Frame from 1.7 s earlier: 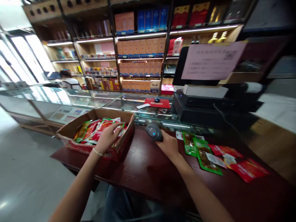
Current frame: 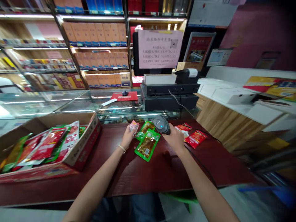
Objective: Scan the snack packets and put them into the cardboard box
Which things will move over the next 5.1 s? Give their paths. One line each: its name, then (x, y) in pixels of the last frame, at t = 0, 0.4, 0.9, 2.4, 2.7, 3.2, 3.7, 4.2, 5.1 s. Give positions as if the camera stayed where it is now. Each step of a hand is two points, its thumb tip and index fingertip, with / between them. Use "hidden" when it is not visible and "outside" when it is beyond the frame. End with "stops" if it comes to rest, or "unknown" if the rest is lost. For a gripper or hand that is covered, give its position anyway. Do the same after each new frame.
gray handheld barcode scanner: (161, 125) (133, 131) (131, 137) (157, 130) (194, 135) (210, 137) (184, 132) (138, 124) (131, 133)
small white and orange snack packet: (134, 126) (114, 131) (115, 131) hidden hidden hidden hidden hidden hidden
red snack packet: (183, 128) (183, 128) (183, 128) (183, 128) (183, 128) (180, 129) (156, 133) (123, 129) (114, 131)
green snack packet: (148, 145) (148, 145) (148, 145) (148, 145) (148, 145) (148, 145) (141, 152) (106, 155) (106, 155)
small yellow and white snack packet: (185, 134) (185, 134) (185, 134) (185, 134) (177, 136) (163, 139) (150, 142) (121, 144) (120, 142)
left hand: (136, 128)/(135, 125) (114, 130)/(116, 129) (116, 130)/(116, 129) (129, 124)/(133, 120) (174, 132)/(176, 129) (191, 142)/(188, 135) (152, 140)/(153, 134) (120, 135)/(121, 130) (111, 134)/(111, 139)
right hand: (163, 131)/(165, 127) (136, 137)/(137, 132) (135, 143)/(136, 136) (160, 137)/(161, 132) (195, 142)/(198, 136) (210, 143)/(214, 139) (185, 138)/(187, 133) (138, 130)/(141, 125) (131, 139)/(132, 130)

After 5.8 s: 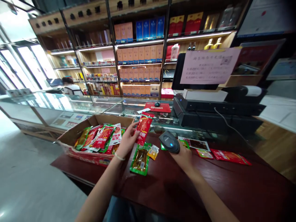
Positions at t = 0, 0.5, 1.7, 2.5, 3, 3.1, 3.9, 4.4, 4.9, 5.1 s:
gray handheld barcode scanner: (169, 142) (165, 141) (263, 172) (177, 139) (172, 147) (172, 147) (158, 138) (177, 140) (215, 147) (212, 148)
red snack packet: (144, 128) (117, 135) hidden (118, 136) stops
red snack packet: (230, 157) (230, 157) (228, 157) (155, 138) (155, 138) (154, 139) (106, 126) (103, 131) stops
left hand: (140, 132)/(139, 123) (116, 132)/(117, 127) (224, 161)/(221, 158) (153, 143)/(152, 139) (151, 143)/(151, 140) (151, 144)/(151, 141) (108, 131)/(108, 126) (143, 134)/(145, 130) (183, 149)/(183, 139) (180, 151)/(176, 138)
right hand: (170, 149)/(172, 143) (167, 148)/(168, 142) (265, 179)/(270, 176) (178, 146)/(182, 138) (172, 154)/(174, 147) (172, 154)/(174, 147) (158, 145)/(161, 141) (177, 147)/(180, 142) (214, 154)/(218, 148) (211, 155)/(215, 150)

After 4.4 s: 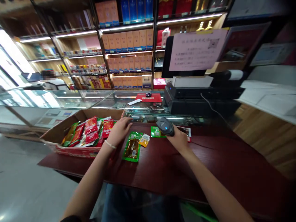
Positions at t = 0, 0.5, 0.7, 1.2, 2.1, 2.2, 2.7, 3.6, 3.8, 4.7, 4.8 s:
gray handheld barcode scanner: (166, 126) (200, 130) (197, 130) (188, 126) (153, 134) (154, 133) (163, 126) (167, 129) (189, 132) (208, 136) (208, 137)
green snack packet: (157, 131) (176, 130) (174, 130) (160, 122) (137, 127) (137, 128) (122, 113) (106, 132) stops
left hand: (132, 123)/(134, 119) (172, 134)/(172, 125) (170, 136)/(166, 125) (158, 122)/(156, 119) (136, 129)/(136, 127) (136, 129)/(136, 127) (121, 117)/(117, 109) (132, 119)/(135, 115) (157, 123)/(159, 119) (177, 134)/(174, 127) (177, 135)/(174, 128)
right hand: (166, 132)/(169, 128) (198, 135)/(202, 130) (196, 137)/(200, 132) (186, 133)/(190, 129) (155, 140)/(156, 137) (155, 139)/(156, 135) (160, 131)/(165, 125) (169, 135)/(171, 128) (189, 139)/(192, 134) (210, 143)/(214, 138) (210, 143)/(213, 139)

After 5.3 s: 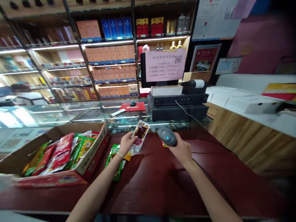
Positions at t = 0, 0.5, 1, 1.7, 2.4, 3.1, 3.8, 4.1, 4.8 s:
gray handheld barcode scanner: (167, 136) (142, 142) (143, 143) (126, 138) (133, 142) (141, 143) (137, 149) (139, 146) (118, 143)
white packet with dark snack: (140, 135) (126, 138) (126, 138) (63, 150) hidden hidden hidden hidden hidden
small yellow and white snack packet: (128, 155) (128, 155) (128, 155) (128, 155) (128, 155) (127, 143) (123, 138) (123, 137) (59, 143)
left hand: (137, 136)/(137, 134) (123, 141)/(124, 139) (123, 141)/(125, 139) (64, 139)/(61, 131) (116, 155)/(119, 147) (124, 140)/(124, 142) (122, 140)/(121, 137) (123, 141)/(122, 138) (63, 144)/(58, 134)
right hand: (168, 141)/(171, 134) (144, 148)/(145, 136) (144, 149)/(145, 140) (128, 145)/(130, 140) (135, 148)/(137, 143) (143, 149)/(144, 144) (140, 154)/(141, 149) (143, 151)/(141, 145) (123, 147)/(121, 142)

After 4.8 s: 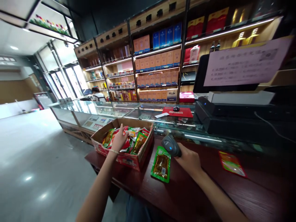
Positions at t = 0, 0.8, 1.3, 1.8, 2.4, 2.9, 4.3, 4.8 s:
gray handheld barcode scanner: (171, 146) (193, 154) (193, 155) (200, 153) (196, 158) (199, 156) (243, 166) (286, 179)
green snack packet: (161, 164) (161, 164) (165, 163) (177, 151) (170, 142) (174, 143) (136, 137) (136, 137)
left hand: (129, 133)/(126, 124) (170, 151)/(172, 146) (173, 158)/(162, 143) (173, 142)/(172, 141) (162, 138)/(160, 138) (165, 137)/(165, 136) (202, 146)/(203, 142) (241, 168)/(223, 157)
right hand: (178, 152)/(175, 146) (197, 162)/(199, 154) (197, 163)/(199, 155) (203, 161)/(206, 154) (201, 166)/(201, 154) (204, 164)/(204, 158) (250, 176)/(250, 170) (289, 191)/(295, 185)

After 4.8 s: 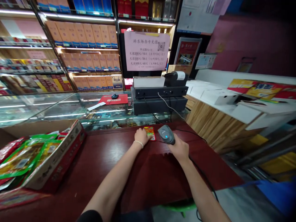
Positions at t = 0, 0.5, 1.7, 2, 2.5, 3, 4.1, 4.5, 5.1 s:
gray handheld barcode scanner: (166, 134) (162, 134) (130, 137) (128, 140) (129, 137) (113, 134) (123, 139) (119, 142) (110, 136)
small orange-red snack packet: (149, 133) (148, 135) (110, 133) (110, 134) (115, 135) (45, 131) (60, 135) stops
left hand: (152, 136)/(145, 131) (141, 139)/(146, 135) (108, 138)/(110, 137) (108, 138)/(110, 136) (111, 139)/(110, 137) (15, 141)/(21, 136) (106, 145)/(108, 141) (101, 142)/(104, 141) (61, 147)/(71, 140)
right hand: (167, 141)/(170, 136) (165, 141)/(166, 136) (131, 143)/(134, 135) (130, 145)/(132, 137) (131, 144)/(133, 138) (114, 141)/(118, 134) (124, 144)/(126, 140) (123, 148)/(123, 142) (111, 141)/(113, 134)

